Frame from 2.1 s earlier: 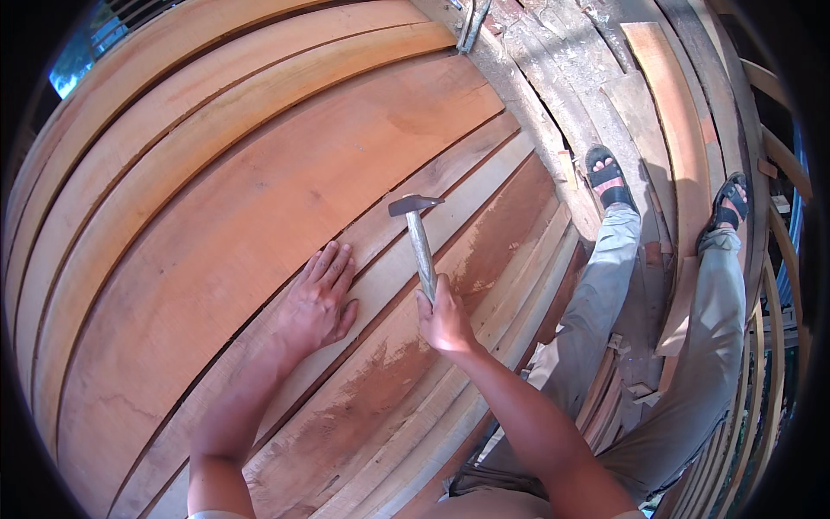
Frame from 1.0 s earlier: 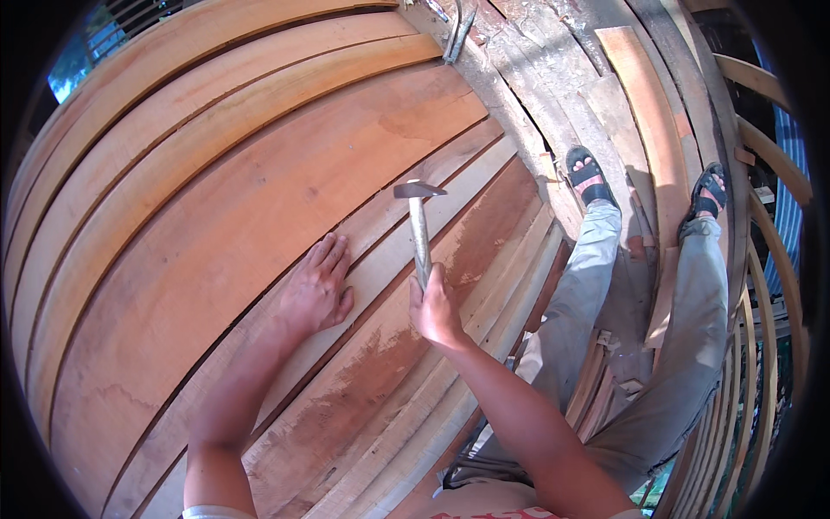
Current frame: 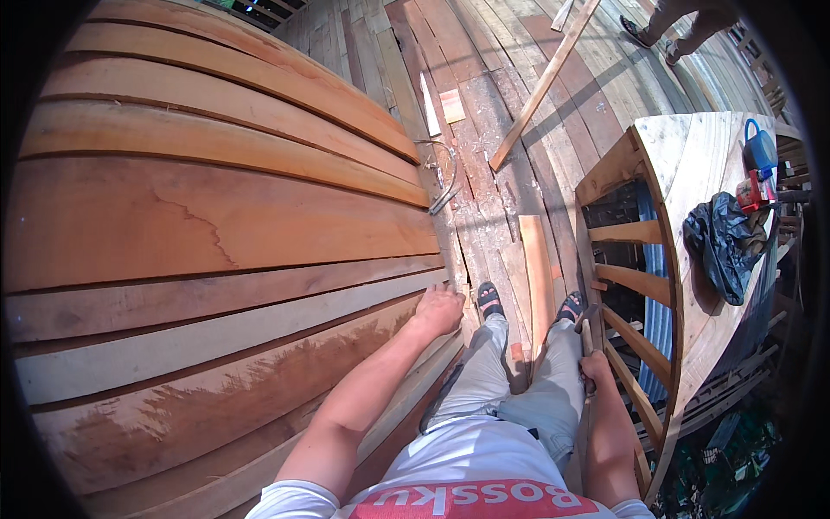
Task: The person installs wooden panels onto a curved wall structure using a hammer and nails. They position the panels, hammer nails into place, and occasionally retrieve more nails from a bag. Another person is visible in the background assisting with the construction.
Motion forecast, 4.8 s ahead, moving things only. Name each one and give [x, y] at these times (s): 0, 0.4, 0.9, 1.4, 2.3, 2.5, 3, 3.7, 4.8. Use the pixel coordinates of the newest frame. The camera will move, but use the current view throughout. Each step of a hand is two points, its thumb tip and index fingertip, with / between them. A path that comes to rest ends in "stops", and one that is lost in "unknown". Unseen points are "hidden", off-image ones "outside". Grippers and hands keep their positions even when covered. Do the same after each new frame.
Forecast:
hammer with wooden handle: [586, 337] [586, 309] [588, 342] [608, 351] [564, 347] [548, 334] [554, 342] [562, 354] [583, 332]
left hand: [456, 314]/[454, 300] [112, 320]/[84, 285] [69, 372]/[37, 346] unknown
right hand: [585, 361]/[589, 360] [590, 334]/[595, 330] [598, 364]/[602, 358] [612, 369]/[616, 368] [589, 353]/[585, 341] [579, 338]/[582, 334] [558, 352]/[563, 350] [586, 361]/[595, 358] [593, 352]/[591, 347]

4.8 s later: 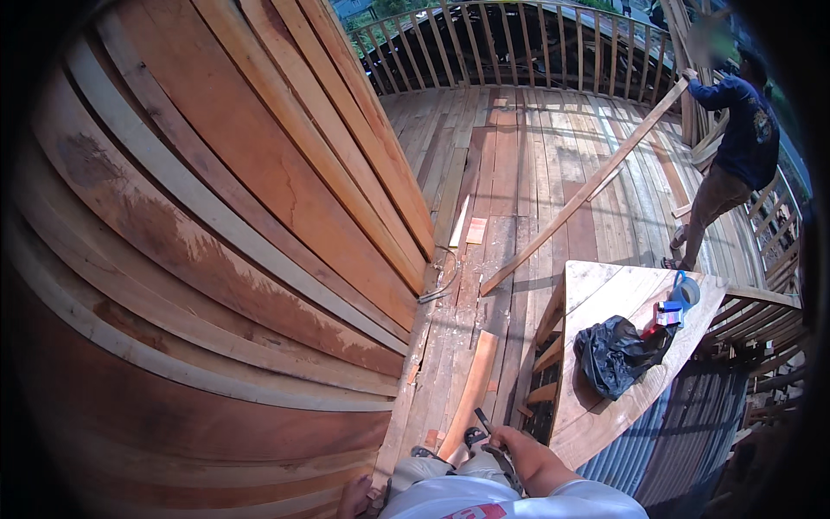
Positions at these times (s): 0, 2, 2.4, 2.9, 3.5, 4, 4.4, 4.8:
hammer with wooden handle: [489, 428] [460, 502] [461, 492] [457, 501] [452, 511] [422, 517] outside outside
left hand: [371, 479]/[367, 475] [149, 456]/[121, 447] [150, 470]/[123, 458] [147, 491]/[125, 483] [148, 500]/[122, 487] [145, 501]/[123, 490] [147, 505]/[126, 496] [140, 504]/[119, 496]
right hand: [491, 447]/[492, 444] outside/[476, 510] [460, 515]/[467, 493] [390, 506]/[390, 482] [448, 518]/[458, 503] outside outside outside

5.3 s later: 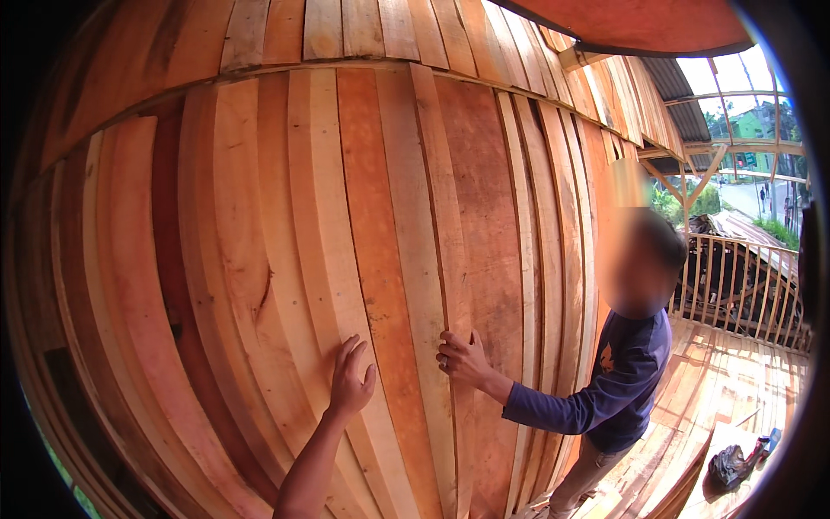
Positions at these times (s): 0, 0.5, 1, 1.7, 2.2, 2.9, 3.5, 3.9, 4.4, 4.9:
long narrow wooden batten: [451, 272] [451, 272] [451, 272] [451, 272] [451, 272] [488, 287] [494, 289] [496, 308] [482, 341] [464, 393]
left hand: [372, 367]/[364, 344] [371, 377]/[371, 356] [368, 372]/[371, 357] [405, 400]/[406, 391] [416, 410]/[414, 400] [446, 399]/[429, 403] [441, 400]/[425, 411] [438, 399]/[423, 411] [430, 391]/[412, 402] [411, 384]/[389, 394]

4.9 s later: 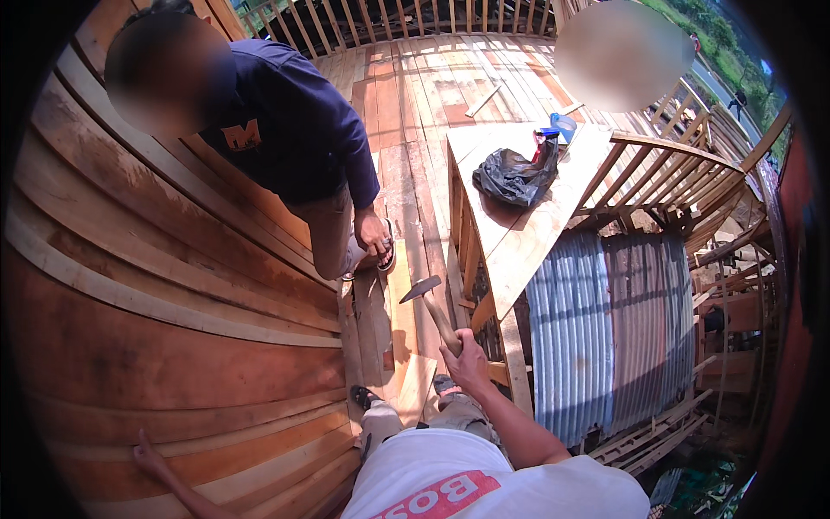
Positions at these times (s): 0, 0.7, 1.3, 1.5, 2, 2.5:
hammer with wooden handle: [438, 318] [532, 246] [543, 229] [543, 229] [543, 229] hidden
long narrow wooden batten: [143, 426] [132, 420] [139, 431] [144, 435] [151, 431] [70, 424]
small metal nail: hidden hidden hidden hidden [518, 160] [207, 371]
left hand: [138, 427]/[148, 448] [136, 423]/[147, 442] [138, 438]/[144, 461] [139, 440]/[146, 466] [144, 439]/[147, 451] [154, 423]/[167, 445]
right hand: [444, 348]/[458, 336] [512, 268]/[532, 258] [512, 179]/[509, 179] [510, 178]/[512, 182] [517, 160]/[518, 161] [212, 374]/[213, 373]

